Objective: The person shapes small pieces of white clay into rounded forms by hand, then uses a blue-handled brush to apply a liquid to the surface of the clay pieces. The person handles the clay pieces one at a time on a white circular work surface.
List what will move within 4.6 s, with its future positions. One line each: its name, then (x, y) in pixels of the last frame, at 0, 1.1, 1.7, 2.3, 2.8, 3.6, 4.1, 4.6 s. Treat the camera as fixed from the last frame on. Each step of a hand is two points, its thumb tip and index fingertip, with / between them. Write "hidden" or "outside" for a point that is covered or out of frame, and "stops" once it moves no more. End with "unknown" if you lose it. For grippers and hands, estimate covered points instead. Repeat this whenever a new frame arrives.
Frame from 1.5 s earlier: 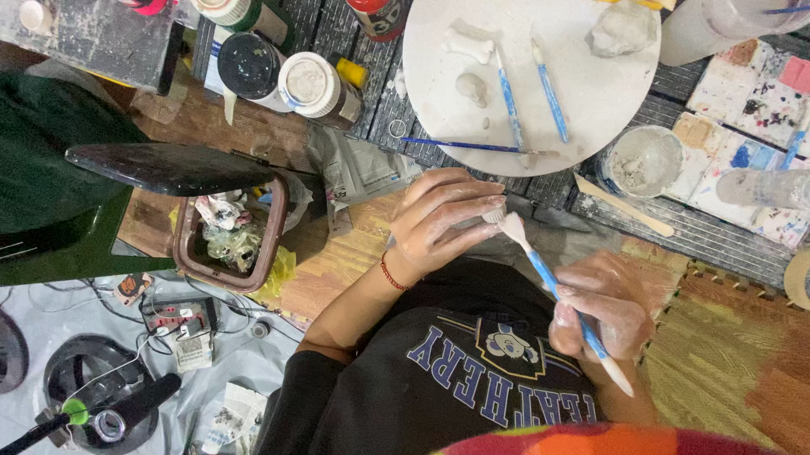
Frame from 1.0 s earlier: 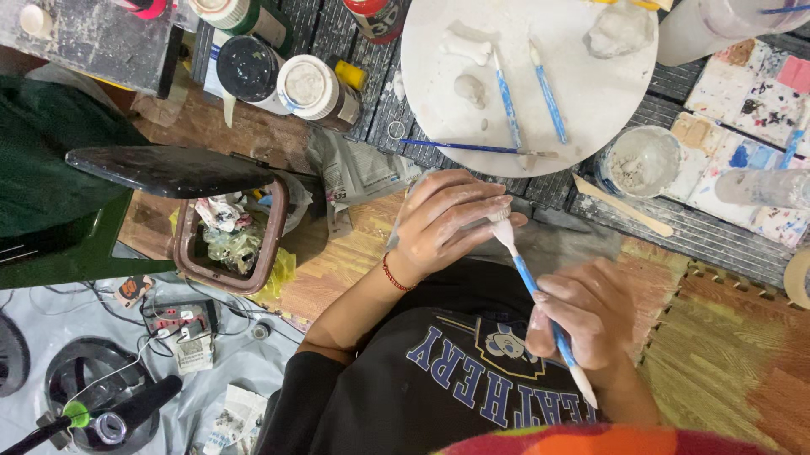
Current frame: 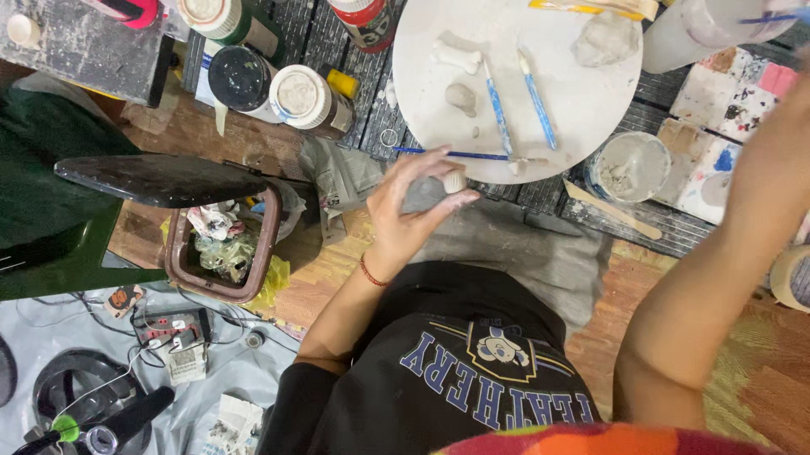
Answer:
small round clay ball: (453, 181) (463, 127) (465, 131) stops
tiny clay piece: (476, 131) (483, 123) (541, 187) (534, 221) (572, 182) (573, 194) (565, 188) (559, 188)
left hand: (469, 199)/(443, 154) (459, 143)/(451, 117) (480, 146)/(467, 118) (529, 248)/(529, 215) (538, 196)/(542, 169) (541, 201)/(546, 180) (542, 208)/(546, 182) (531, 200)/(541, 178)
right hand: (802, 82)/(779, 69) (485, 139)/(493, 127) (535, 197)/(545, 185) (537, 234)/(528, 226) (697, 75)/(786, 23) (795, 48)/outside outside outside

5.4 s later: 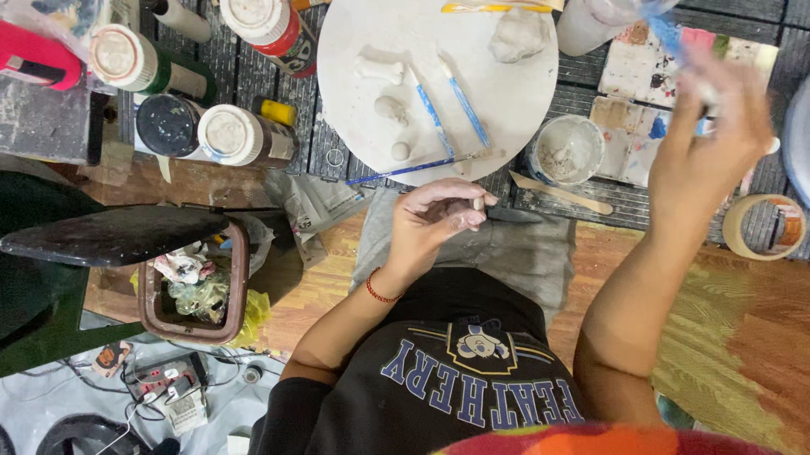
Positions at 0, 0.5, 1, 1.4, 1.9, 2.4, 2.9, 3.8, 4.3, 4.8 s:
blue-handled sculpting tool with white ends: (675, 48) (662, 210) (613, 284) (603, 287) (610, 299) (604, 296) (610, 294) (617, 268) (629, 243) (482, 103)
tiny clay piece: (478, 203) (481, 222) (489, 236) (489, 236) (496, 237) (495, 237) (497, 241) (499, 253) (497, 232) (459, 212)
left hand: (474, 218)/(477, 194) (473, 231)/(486, 211) (486, 241)/(503, 222) (484, 240)/(500, 223) (488, 241)/(503, 225) (489, 242)/(507, 225) (489, 247)/(508, 229) (491, 259)/(506, 245) (485, 233)/(505, 223) (450, 223)/(460, 202)
right hand: (704, 82)/(702, 61) (725, 227)/(719, 206) (691, 344)/(666, 292) (681, 352)/(657, 298) (676, 362)/(649, 306) (672, 363)/(644, 307) (649, 361)/(631, 303) (657, 299)/(654, 273) (647, 249)/(656, 238) (498, 150)/(506, 118)

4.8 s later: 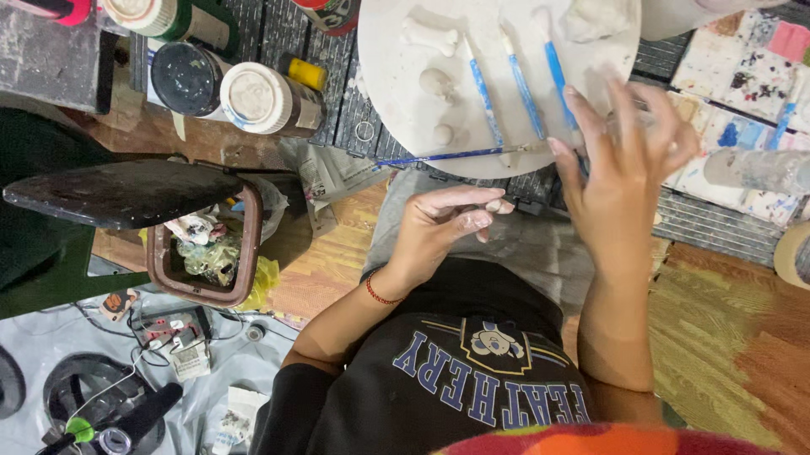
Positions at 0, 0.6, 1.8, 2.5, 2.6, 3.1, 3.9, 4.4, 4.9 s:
small round clay ball: (443, 134) (443, 134) (459, 196) (476, 239) (477, 239) (482, 242) (456, 161) (455, 131) (449, 131)
tiny clay piece: (495, 206) (504, 226) (516, 220) (494, 239) (493, 241) (495, 247) (478, 171) (468, 130) (461, 129)
left hand: (484, 217)/(497, 195) (489, 229)/(484, 208) (452, 213)/(437, 164) (471, 258)/(462, 212) (473, 259)/(463, 210) (476, 260)/(462, 215) (460, 181)/(450, 141) (459, 152)/(452, 108) (411, 120)/(410, 94)
right hand: (552, 142)/(569, 107) (505, 237)/(512, 212) (509, 229)/(537, 216) (482, 261)/(510, 238) (486, 266)/(513, 237) (492, 262)/(517, 241) (588, 194)/(581, 182) (552, 186)/(564, 167) (575, 126)/(591, 112)

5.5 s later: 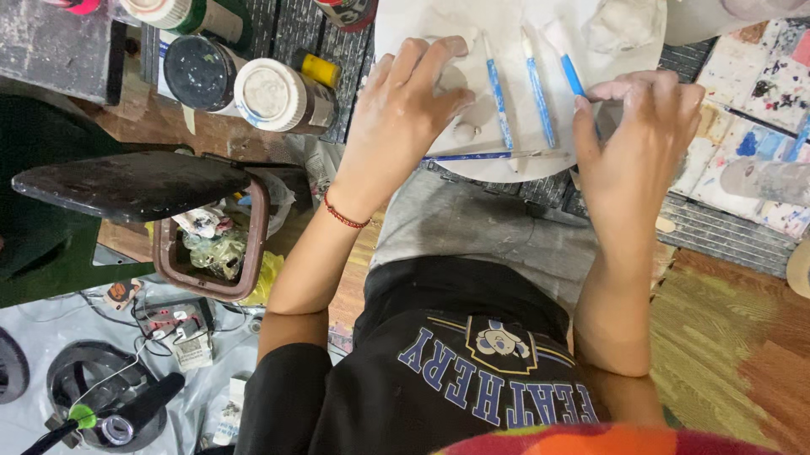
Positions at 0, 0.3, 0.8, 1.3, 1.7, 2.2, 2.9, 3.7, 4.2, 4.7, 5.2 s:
blue-handled sculpting tool with white ends: (577, 86) (582, 107) (580, 214) (605, 294) (648, 264) (725, 299) (698, 343) (673, 370) (658, 362) (684, 331) (699, 298)
tiny clay piece: (470, 99) (470, 99) (484, 202) (514, 230) (520, 208) (534, 239) (529, 247) (537, 250) (532, 247) (539, 251) (539, 249)
left hand: (467, 106)/(453, 105) (465, 116)/(463, 99) (468, 201)/(495, 162) (493, 221)/(507, 209) (514, 206)/(535, 200) (526, 249)/(544, 219) (522, 246)/(543, 242) (529, 244)/(551, 253) (527, 244)/(555, 251) stops
right hand: (584, 114)/(599, 106) (586, 136)/(603, 134) (578, 222)/(610, 202) (582, 264)/(606, 249) (642, 267)/(629, 239) (701, 301)/(668, 268) (660, 332)/(647, 276) (616, 357)/(627, 299) (609, 357)/(608, 291) (650, 320)/(628, 272) (667, 296)/(629, 254)

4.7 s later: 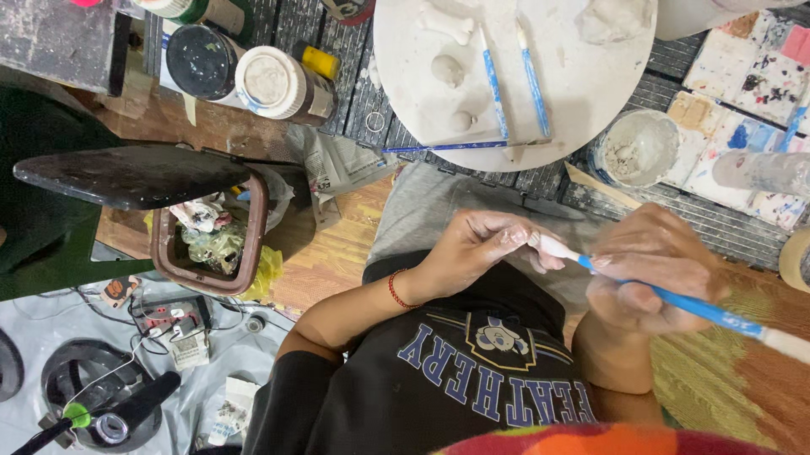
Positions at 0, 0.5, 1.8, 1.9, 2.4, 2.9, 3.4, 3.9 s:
blue-handled sculpting tool with white ends: (671, 298) (685, 264) (554, 72) stops
small round clay ball: (462, 121) (462, 121) (462, 121) (462, 121) (463, 123) (473, 206) (482, 216) (486, 220)
tiny clay piece: (533, 238) (534, 236) (445, 175) (439, 169) (431, 164) (455, 201) (477, 204) (476, 213)
left hand: (524, 232)/(551, 244) (526, 231)/(553, 244) (443, 191)/(448, 157) (437, 189)/(437, 149) (430, 178)/(428, 152) (454, 210)/(451, 190) (463, 228)/(469, 207) (472, 238)/(480, 211)
right hand: (642, 300)/(621, 256) (658, 276)/(621, 238) (580, 95)/(548, 65) (539, 112)/(528, 73) (465, 141)/(473, 110) (478, 221)/(483, 187) (484, 231)/(490, 195) (486, 236)/(493, 200)

